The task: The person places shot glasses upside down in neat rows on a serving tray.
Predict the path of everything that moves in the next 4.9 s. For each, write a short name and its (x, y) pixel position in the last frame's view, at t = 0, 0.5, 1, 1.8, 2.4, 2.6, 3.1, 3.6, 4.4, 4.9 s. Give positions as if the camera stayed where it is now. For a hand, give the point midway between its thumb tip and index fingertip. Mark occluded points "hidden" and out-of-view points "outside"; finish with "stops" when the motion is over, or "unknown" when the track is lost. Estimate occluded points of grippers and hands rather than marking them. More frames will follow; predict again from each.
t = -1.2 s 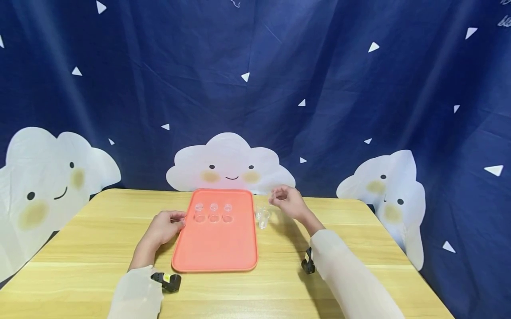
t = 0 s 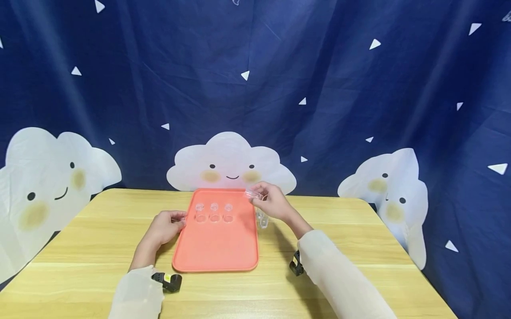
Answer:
clear shot glass: (252, 195) (245, 197) (234, 200) (216, 214) (201, 225) (200, 225) stops
right hand: (248, 197) (238, 199) (229, 203) (212, 219) (198, 229) (197, 230) (195, 230) (194, 230) (203, 220) (224, 211)

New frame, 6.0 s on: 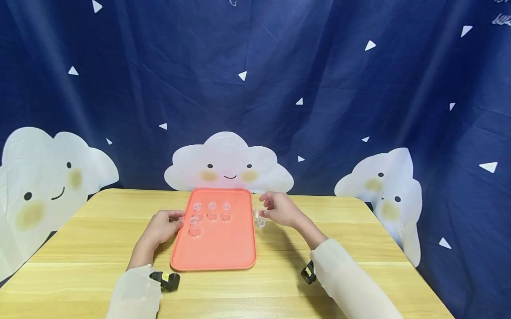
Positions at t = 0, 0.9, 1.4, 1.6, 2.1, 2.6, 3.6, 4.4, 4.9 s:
clear shot glass: (261, 221) (261, 221) (263, 220) (263, 220) (263, 218) (264, 213) (250, 211) (244, 213) (239, 215)
right hand: (258, 209) (264, 218) (260, 222) (260, 223) (260, 223) (261, 218) (246, 216) (241, 216) (236, 219)

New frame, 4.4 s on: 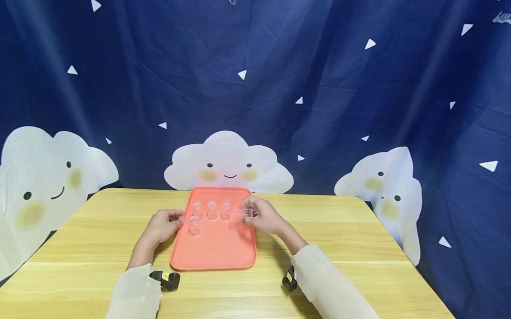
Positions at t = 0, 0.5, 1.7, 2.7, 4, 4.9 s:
clear shot glass: (244, 213) (239, 215) (220, 223) (211, 226) stops
right hand: (241, 216) (236, 218) (215, 228) (208, 229) (215, 224) (237, 212)

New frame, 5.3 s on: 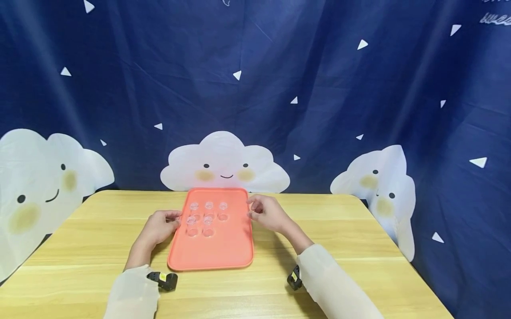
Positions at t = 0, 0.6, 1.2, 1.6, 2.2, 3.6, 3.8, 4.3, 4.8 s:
right hand: (246, 210) (257, 208) (257, 208) (254, 210) (252, 211) (254, 210) (254, 210) (249, 210) (246, 211)

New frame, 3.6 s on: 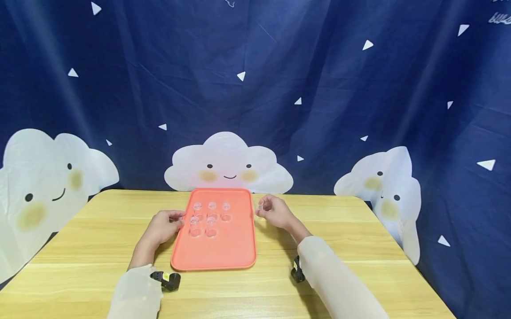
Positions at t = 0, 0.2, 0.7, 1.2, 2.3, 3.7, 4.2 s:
clear shot glass: (257, 206) (257, 206) (253, 206) (251, 209) (240, 220) (226, 225) (226, 224)
right hand: (256, 211) (256, 210) (252, 211) (249, 212) (240, 224) (222, 230) (227, 222)

